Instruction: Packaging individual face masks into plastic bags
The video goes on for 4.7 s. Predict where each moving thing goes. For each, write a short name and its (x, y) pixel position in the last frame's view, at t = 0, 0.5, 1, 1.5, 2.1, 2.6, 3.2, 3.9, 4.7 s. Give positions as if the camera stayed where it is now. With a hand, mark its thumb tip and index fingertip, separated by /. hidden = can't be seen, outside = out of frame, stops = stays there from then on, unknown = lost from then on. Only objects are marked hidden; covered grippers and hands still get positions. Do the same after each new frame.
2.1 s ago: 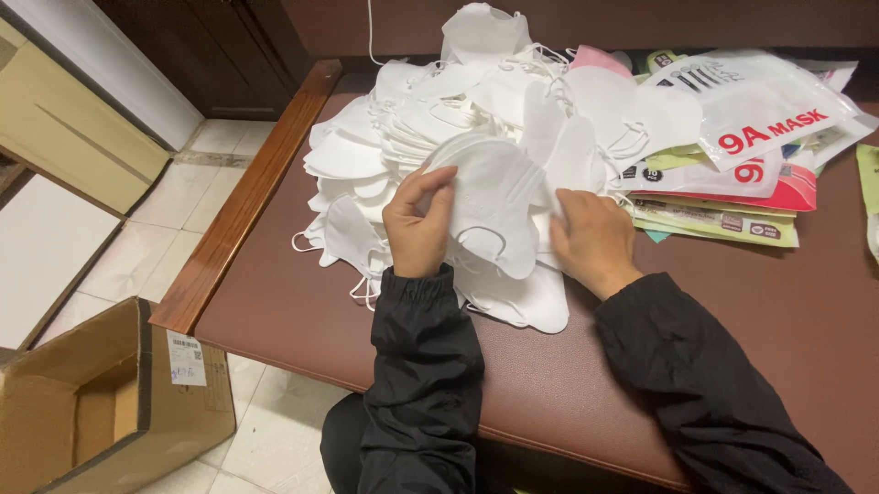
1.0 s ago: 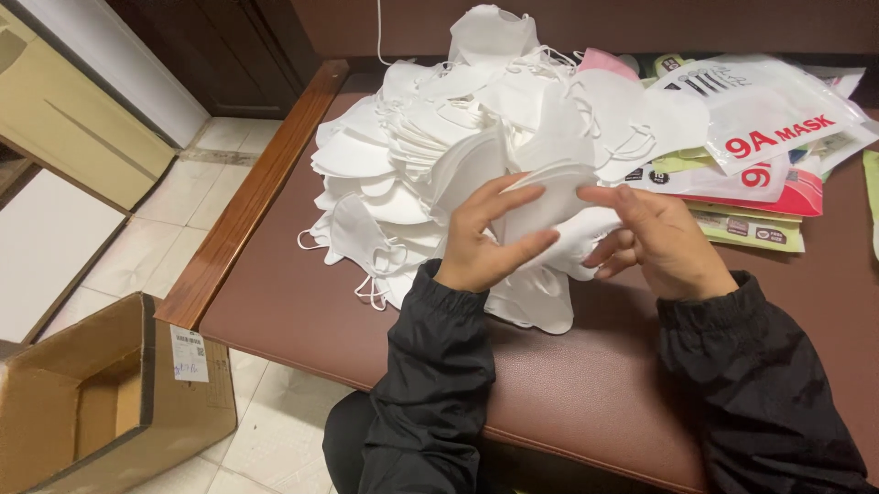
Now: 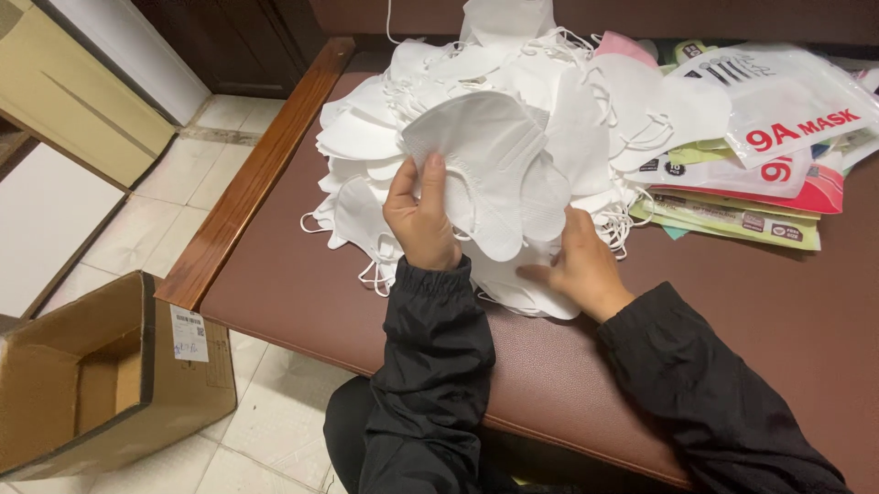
stack of white face masks: (488, 172) (487, 170) (515, 195) (505, 181) (507, 181) (494, 187) (497, 182) (483, 164) (478, 187)
white folded face mask: (478, 165) (478, 161) (529, 198) hidden hidden hidden hidden hidden hidden
white folded face mask: (529, 281) (586, 241) (614, 185) (573, 203) (573, 204) (503, 194) (514, 189) hidden hidden
white folded face mask: hidden hidden hidden hidden hidden (577, 225) (642, 151) (571, 228) (443, 158)
left hand: (436, 158)/(427, 146) (437, 160)/(406, 139) (497, 181)/(510, 164) (509, 167)/(512, 159) (528, 170)/(523, 159) (466, 169)/(463, 160) (485, 168)/(485, 157) (560, 197)/(540, 142) (423, 172)/(416, 150)
right hand: (515, 272)/(553, 216) (598, 214)/(603, 202) (659, 173)/(674, 161) (624, 185)/(635, 178) (625, 182)/(634, 176) (597, 207)/(605, 180) (651, 163)/(666, 117) (617, 174)/(636, 137) (581, 192)/(584, 179)

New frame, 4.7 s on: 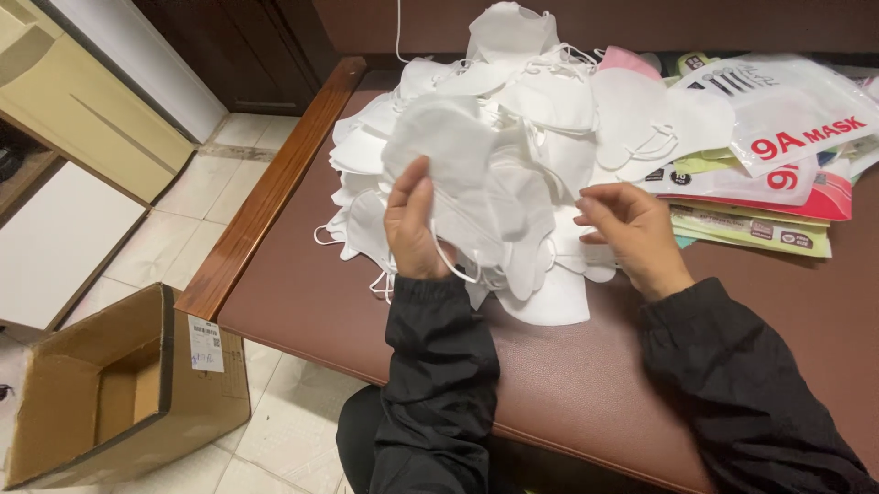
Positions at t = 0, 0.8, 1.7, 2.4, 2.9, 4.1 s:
stack of white face masks: (481, 199) (473, 179) (476, 177) (486, 198) (480, 176) (462, 180)
white folded face mask: (446, 172) (467, 169) (469, 167) hidden hidden hidden
white folded face mask: (574, 240) (561, 241) (599, 175) (522, 193) (481, 168) (459, 173)
white folded face mask: hidden hidden hidden hidden (535, 271) (543, 218)
left hand: (428, 185)/(421, 164) (447, 187)/(442, 168) (450, 185)/(447, 167) (493, 181)/(484, 170) (453, 176)/(448, 161) (416, 171)/(423, 168)
right hand: (583, 202)/(585, 190) (536, 233)/(543, 210) (639, 161)/(641, 156) (582, 176)/(578, 173) (544, 235)/(548, 221) (523, 225)/(539, 179)

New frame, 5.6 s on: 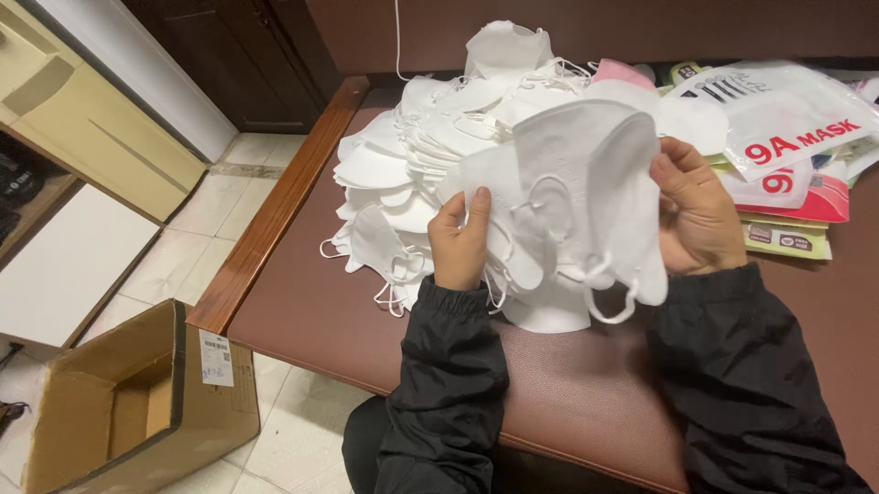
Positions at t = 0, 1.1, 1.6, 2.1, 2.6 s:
stack of white face masks: (497, 209) (507, 215) (511, 218) (428, 187) (406, 189)
white folded face mask: (615, 206) (603, 192) (529, 201) (425, 181) (403, 182)
left hand: (482, 189)/(481, 221) (494, 195)/(492, 205) (485, 192)/(479, 190) (385, 197)/(385, 175) (366, 200)/(365, 175)
right hand: (653, 163)/(662, 146) (647, 156)/(654, 147) (603, 170)/(604, 167) (479, 277)/(498, 186) (484, 241)/(467, 186)

